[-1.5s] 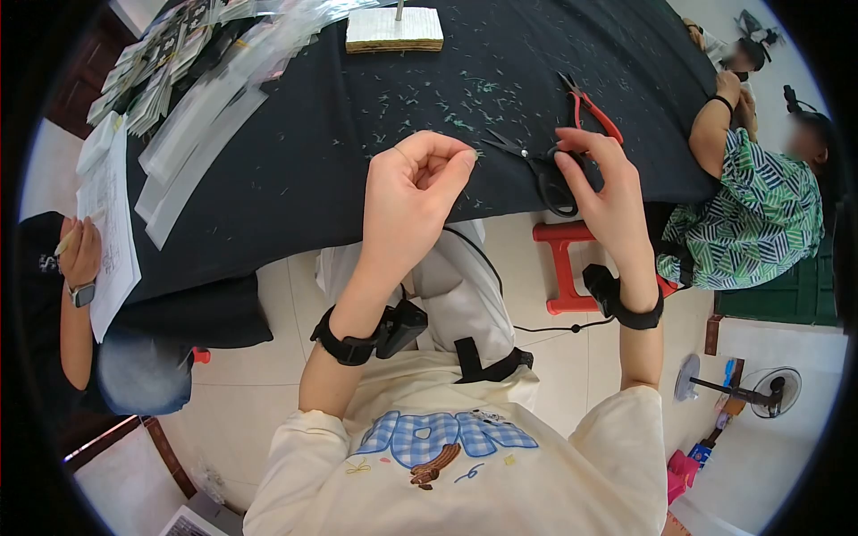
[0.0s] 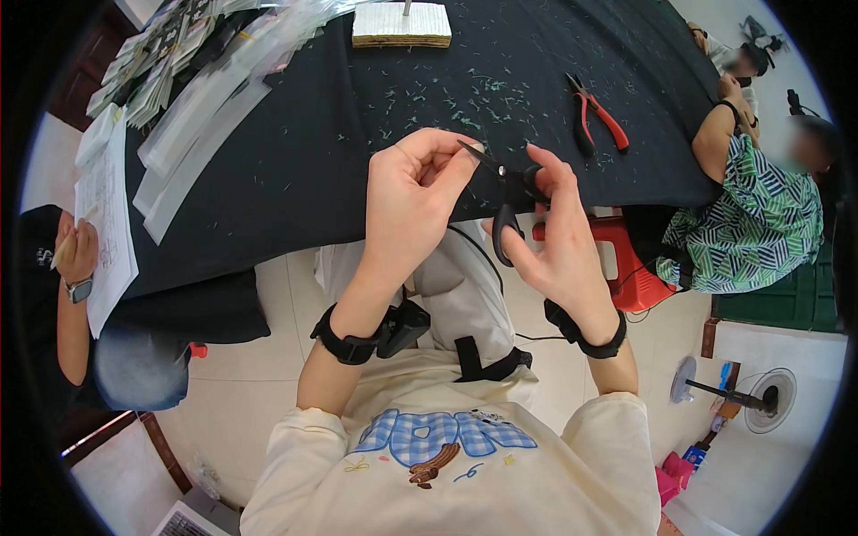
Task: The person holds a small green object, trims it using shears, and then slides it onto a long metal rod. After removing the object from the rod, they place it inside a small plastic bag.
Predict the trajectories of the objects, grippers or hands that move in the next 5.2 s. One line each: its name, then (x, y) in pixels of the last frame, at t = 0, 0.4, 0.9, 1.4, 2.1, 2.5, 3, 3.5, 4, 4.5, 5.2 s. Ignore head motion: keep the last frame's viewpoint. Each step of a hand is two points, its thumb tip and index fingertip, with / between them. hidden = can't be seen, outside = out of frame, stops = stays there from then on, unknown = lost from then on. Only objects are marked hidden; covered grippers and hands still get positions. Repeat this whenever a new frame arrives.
black scissors: (511, 185) (506, 181) (505, 181) (502, 181) (551, 197) (565, 154) (536, 152) (547, 145) (529, 153) (530, 154) (545, 147)
small green object with metal ring: (480, 146) (475, 146) (473, 146) (470, 146) (483, 147) (491, 151) (488, 153) (488, 159) stops
right hand: (500, 226)/(535, 149) (503, 228)/(527, 153) (503, 225)/(521, 159) (499, 222)/(518, 164) (525, 211)/(562, 158) (517, 184)/(561, 140) (493, 171)/(542, 124) (499, 162)/(545, 127) (485, 176)/(528, 129) stops

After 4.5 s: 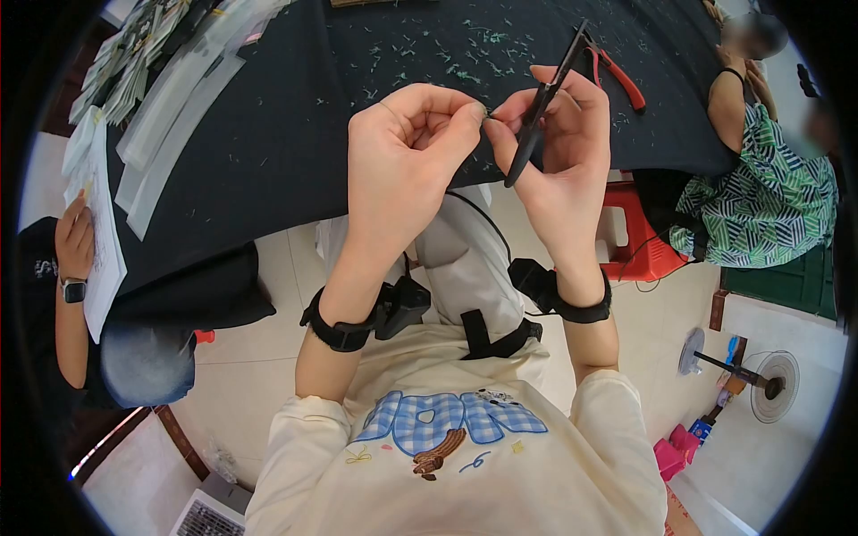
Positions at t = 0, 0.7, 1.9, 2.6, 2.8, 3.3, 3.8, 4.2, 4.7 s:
black scissors: (542, 103) (559, 95) (539, 95) (536, 99) (540, 101) (540, 100) (529, 97) (547, 102) (527, 101)
right hand: (490, 127)/(536, 75) (496, 128)/(536, 69) (489, 123)/(534, 68) (492, 129)/(526, 65) (492, 130)/(528, 67) (495, 130)/(530, 66) (491, 132)/(516, 66) (496, 134)/(532, 71) (497, 135)/(518, 69)

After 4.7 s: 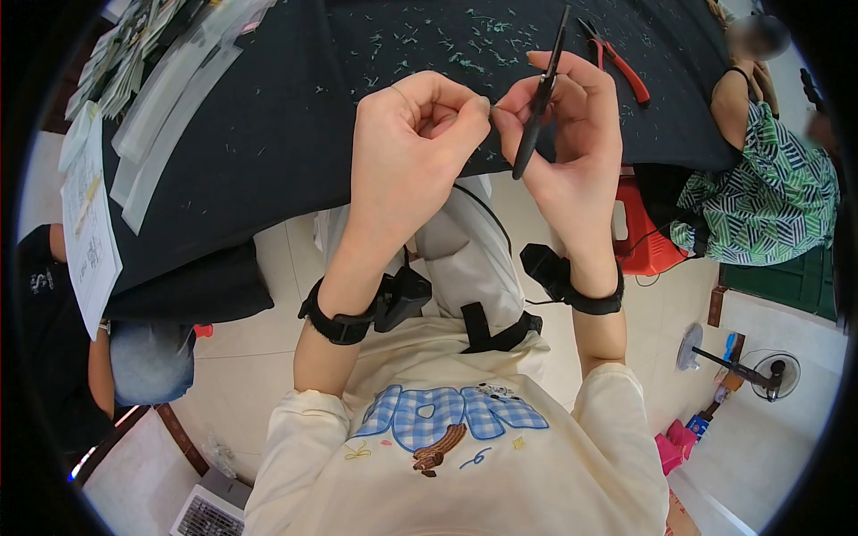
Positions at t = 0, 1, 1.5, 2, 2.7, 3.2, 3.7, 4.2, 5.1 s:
black scissors: (542, 92) (558, 92) (537, 90) (557, 91) (537, 89) (584, 89) (513, 91) (507, 93) (544, 94)
small green object with metal ring: (492, 106) (487, 104) (486, 103) (485, 103) (484, 104) (479, 101) (466, 99) (465, 99) (477, 102)
left hand: (479, 107)/(479, 114) (475, 102)/(475, 113) (472, 103)/(472, 113) (473, 103)/(471, 115) (470, 104)/(471, 114) (468, 103)/(465, 113) (452, 100)/(454, 106) (455, 100)/(455, 104) (466, 107)/(463, 112)
right hand: (509, 126)/(534, 59) (505, 122)/(545, 62) (497, 119)/(528, 57) (501, 121)/(541, 60) (498, 120)/(528, 59) (509, 113)/(562, 61) (489, 124)/(512, 63) (494, 127)/(506, 61) (491, 120)/(524, 68)

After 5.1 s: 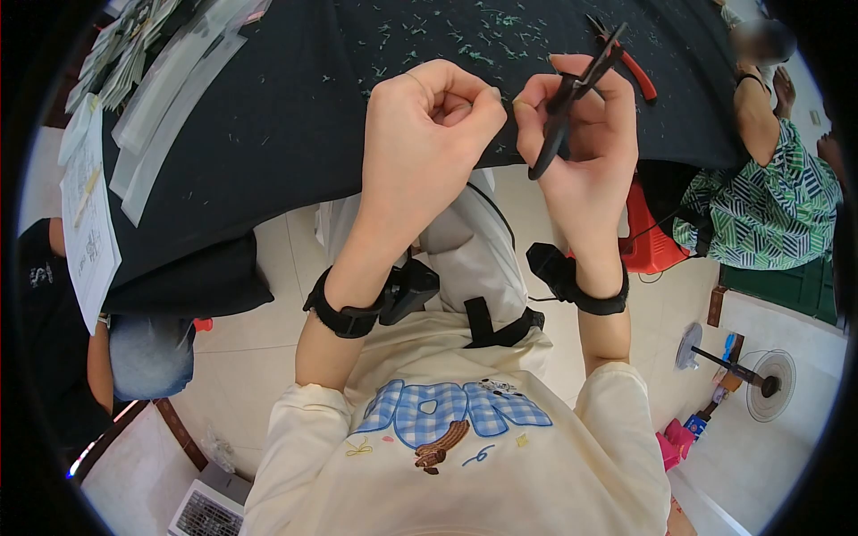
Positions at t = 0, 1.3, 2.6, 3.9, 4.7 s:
black scissors: (571, 91) (557, 86) (591, 88) (520, 118) (520, 118)
small green object with metal ring: (501, 95) (503, 95) (505, 97) (488, 70) hidden
left hand: (490, 100)/(486, 105) (491, 98)/(486, 104) (495, 102)/(490, 108) (483, 77)/(486, 84) unknown
right hand: (515, 115)/(553, 63) (515, 111)/(544, 55) (522, 107)/(569, 59) (492, 156)/(537, 107) (499, 158)/(533, 112)

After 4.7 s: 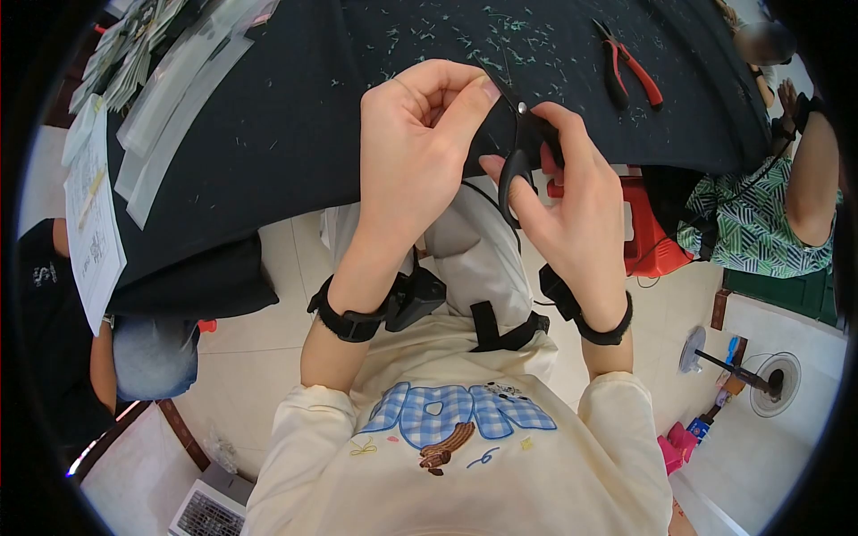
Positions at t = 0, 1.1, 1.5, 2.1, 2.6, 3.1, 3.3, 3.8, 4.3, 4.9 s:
black scissors: (526, 126) (549, 141) (548, 140) (550, 145) (550, 143) (551, 145) stops
right hand: (505, 166)/(539, 120) (541, 185)/(561, 136) (537, 189)/(560, 142) (520, 186)/(561, 144) (523, 184)/(562, 145) (541, 194)/(563, 146) (539, 191)/(563, 148) (531, 187)/(564, 147) (533, 192)/(565, 148) (541, 194)/(567, 158)

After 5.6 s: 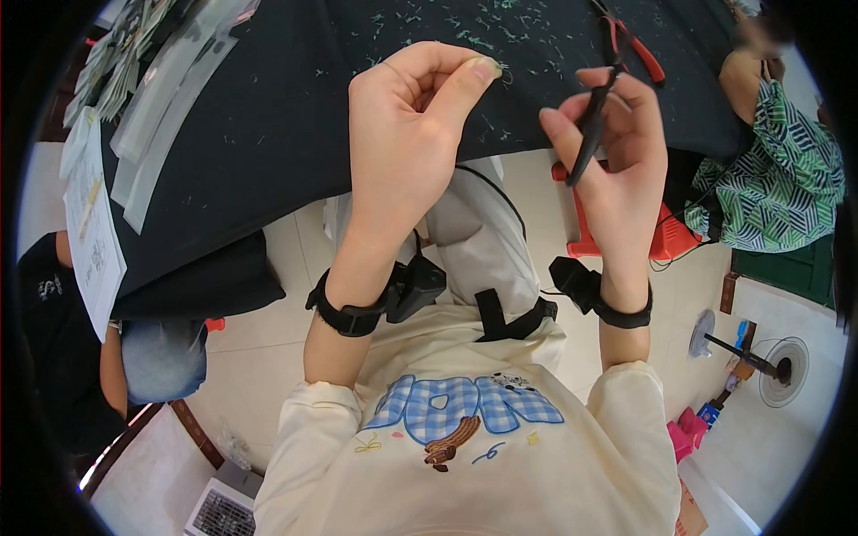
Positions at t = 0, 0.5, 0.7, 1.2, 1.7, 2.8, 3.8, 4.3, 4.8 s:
black scissors: (597, 103) (577, 65) (579, 63) (572, 66) (577, 64) (604, 67) (593, 77) (608, 67) (589, 84)
left hand: (490, 65)/(492, 63) (488, 68)/(492, 75) (488, 69)/(492, 76) (490, 73)/(490, 82) (491, 74)/(491, 83) (491, 69)/(491, 79) (495, 71)/(492, 81) stops
right hand: (540, 128)/(574, 87) (515, 97)/(549, 51) (514, 97)/(547, 48) (507, 98)/(549, 47) (514, 98)/(553, 47) (535, 100)/(571, 50) (552, 83)/(580, 45) (609, 97)/(613, 56) (533, 99)/(568, 48)

